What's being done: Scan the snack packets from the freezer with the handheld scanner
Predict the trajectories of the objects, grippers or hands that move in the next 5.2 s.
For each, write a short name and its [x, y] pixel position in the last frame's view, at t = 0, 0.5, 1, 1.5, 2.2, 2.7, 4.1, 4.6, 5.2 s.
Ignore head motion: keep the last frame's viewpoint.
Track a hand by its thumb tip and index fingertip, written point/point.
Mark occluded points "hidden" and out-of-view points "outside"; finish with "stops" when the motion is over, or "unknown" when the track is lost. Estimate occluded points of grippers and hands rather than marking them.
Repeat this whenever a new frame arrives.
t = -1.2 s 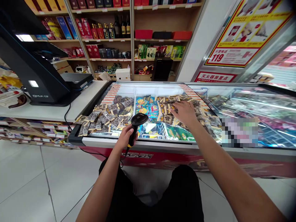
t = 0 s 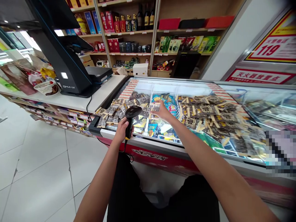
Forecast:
black handheld barcode scanner: [132, 116] [135, 115] [146, 117] [146, 118] [147, 119] [139, 114] [139, 119] [142, 120] [142, 120]
brown and tan snack packet: [154, 107] [167, 99] [163, 108] [163, 109] [206, 100] hidden hidden hidden hidden
brown and tan snack packet: hidden hidden hidden hidden hidden hidden [160, 102] [160, 102] [216, 93]
left hand: [129, 120]/[132, 122] [132, 120]/[135, 122] [144, 122]/[146, 125] [143, 123]/[148, 124] [145, 124]/[146, 127] [136, 120]/[140, 120] [136, 123]/[139, 126] [137, 124]/[142, 127] [139, 124]/[139, 128]
right hand: [148, 112]/[155, 101] [163, 99]/[163, 99] [165, 104]/[164, 102] [165, 103]/[162, 103] [203, 99]/[199, 98] [181, 108]/[179, 103] [167, 94]/[156, 98] [166, 94]/[155, 98] [209, 95]/[214, 89]

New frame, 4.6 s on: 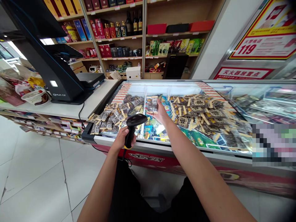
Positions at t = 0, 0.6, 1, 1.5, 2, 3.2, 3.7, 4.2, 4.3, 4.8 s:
black handheld barcode scanner: [134, 124] [134, 124] [130, 121] [94, 121] [91, 122] [94, 122] [131, 118] [144, 120] stops
brown and tan snack packet: [152, 104] [203, 92] hidden hidden hidden hidden hidden hidden hidden hidden
brown and tan snack packet: hidden hidden hidden hidden [106, 115] [151, 100] [162, 104] [162, 107] [160, 106] [158, 107]
left hand: [129, 128]/[136, 130] [131, 128]/[133, 132] [127, 127]/[131, 127] [90, 125]/[99, 128] [88, 127]/[97, 128] [92, 127]/[99, 127] [131, 125]/[131, 128] [142, 125]/[143, 127] [141, 125]/[143, 128] [140, 127]/[143, 130]
right hand: [157, 96]/[147, 101] [196, 94]/[201, 88] [193, 96]/[196, 94] [142, 109]/[140, 108] [102, 117]/[102, 109] [146, 97]/[145, 100] [161, 101]/[160, 106] [159, 104]/[159, 103] [157, 106]/[159, 103] [154, 109]/[157, 104]

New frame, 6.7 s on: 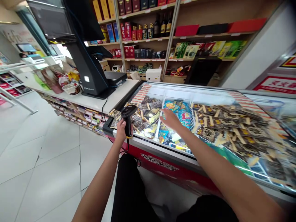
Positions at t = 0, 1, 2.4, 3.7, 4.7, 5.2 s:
black handheld barcode scanner: [128, 115] [122, 114] [172, 133] [171, 133] [168, 130] [152, 122]
brown and tan snack packet: hidden [139, 105] hidden [195, 110] [257, 132] hidden
left hand: [126, 119]/[129, 122] [121, 118]/[125, 119] [170, 138]/[167, 140] [168, 137]/[166, 139] [166, 135]/[165, 137] [148, 128]/[151, 129]
right hand: [159, 116]/[158, 111] [138, 103]/[138, 102] unknown

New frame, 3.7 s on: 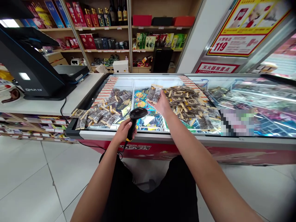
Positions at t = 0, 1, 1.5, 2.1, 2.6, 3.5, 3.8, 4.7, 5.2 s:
black handheld barcode scanner: [136, 117] [133, 115] [117, 112] [80, 112] [82, 112] [130, 114] [137, 118] [132, 115] [132, 115]
brown and tan snack packet: [154, 94] [193, 101] hidden hidden hidden hidden hidden hidden hidden
brown and tan snack packet: hidden hidden hidden [113, 100] [119, 91] [140, 96] [149, 98] [175, 88] [189, 81]
left hand: [133, 121]/[134, 124] [131, 120]/[133, 122] [113, 118]/[119, 119] [76, 117]/[85, 119] [79, 117]/[86, 119] [126, 118]/[130, 122] [134, 122]/[134, 126] [129, 119]/[132, 123] [129, 119]/[131, 124]
right hand: [161, 87]/[156, 89] [187, 103]/[193, 92] [136, 118]/[134, 110] [109, 105]/[110, 96] [115, 97]/[119, 95] unknown

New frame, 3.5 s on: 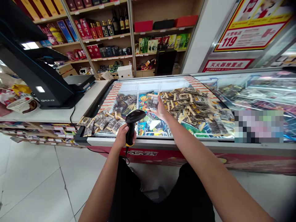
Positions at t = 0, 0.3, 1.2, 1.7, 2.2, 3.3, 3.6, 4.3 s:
black handheld barcode scanner: [134, 120] [141, 125] [136, 122] [136, 122] [135, 121] [94, 121] [93, 121] [131, 117]
brown and tan snack packet: [144, 101] [153, 103] [179, 91] [195, 84] [197, 87] hidden hidden hidden
brown and tan snack packet: hidden hidden hidden hidden hidden [121, 122] [130, 110] [148, 107]
left hand: [129, 125]/[134, 128] [138, 129]/[139, 133] [133, 126]/[137, 129] [133, 126]/[135, 130] [132, 126]/[135, 129] [89, 126]/[98, 128] [89, 127]/[98, 127] [128, 122]/[133, 125]

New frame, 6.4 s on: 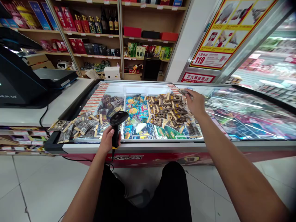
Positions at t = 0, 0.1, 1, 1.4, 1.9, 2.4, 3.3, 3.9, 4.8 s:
black handheld barcode scanner: [117, 122] [118, 122] [110, 121] [64, 124] [59, 126] [55, 129] [112, 121] [113, 122] [110, 121]
brown and tan snack packet: hidden hidden hidden hidden [91, 122] [105, 115] [123, 111] [134, 109] [144, 105]
left hand: [116, 128]/[117, 131] [116, 128]/[117, 132] [106, 127]/[112, 128] [61, 131]/[75, 131] [53, 132]/[67, 133] [49, 134]/[65, 134] [107, 128]/[115, 128] [108, 128]/[116, 129] [106, 128]/[112, 130]
right hand: [186, 94]/[183, 89] [184, 94]/[180, 90] [153, 110]/[148, 105] [119, 119]/[116, 114] [90, 128]/[85, 119] [99, 120]/[104, 114] unknown

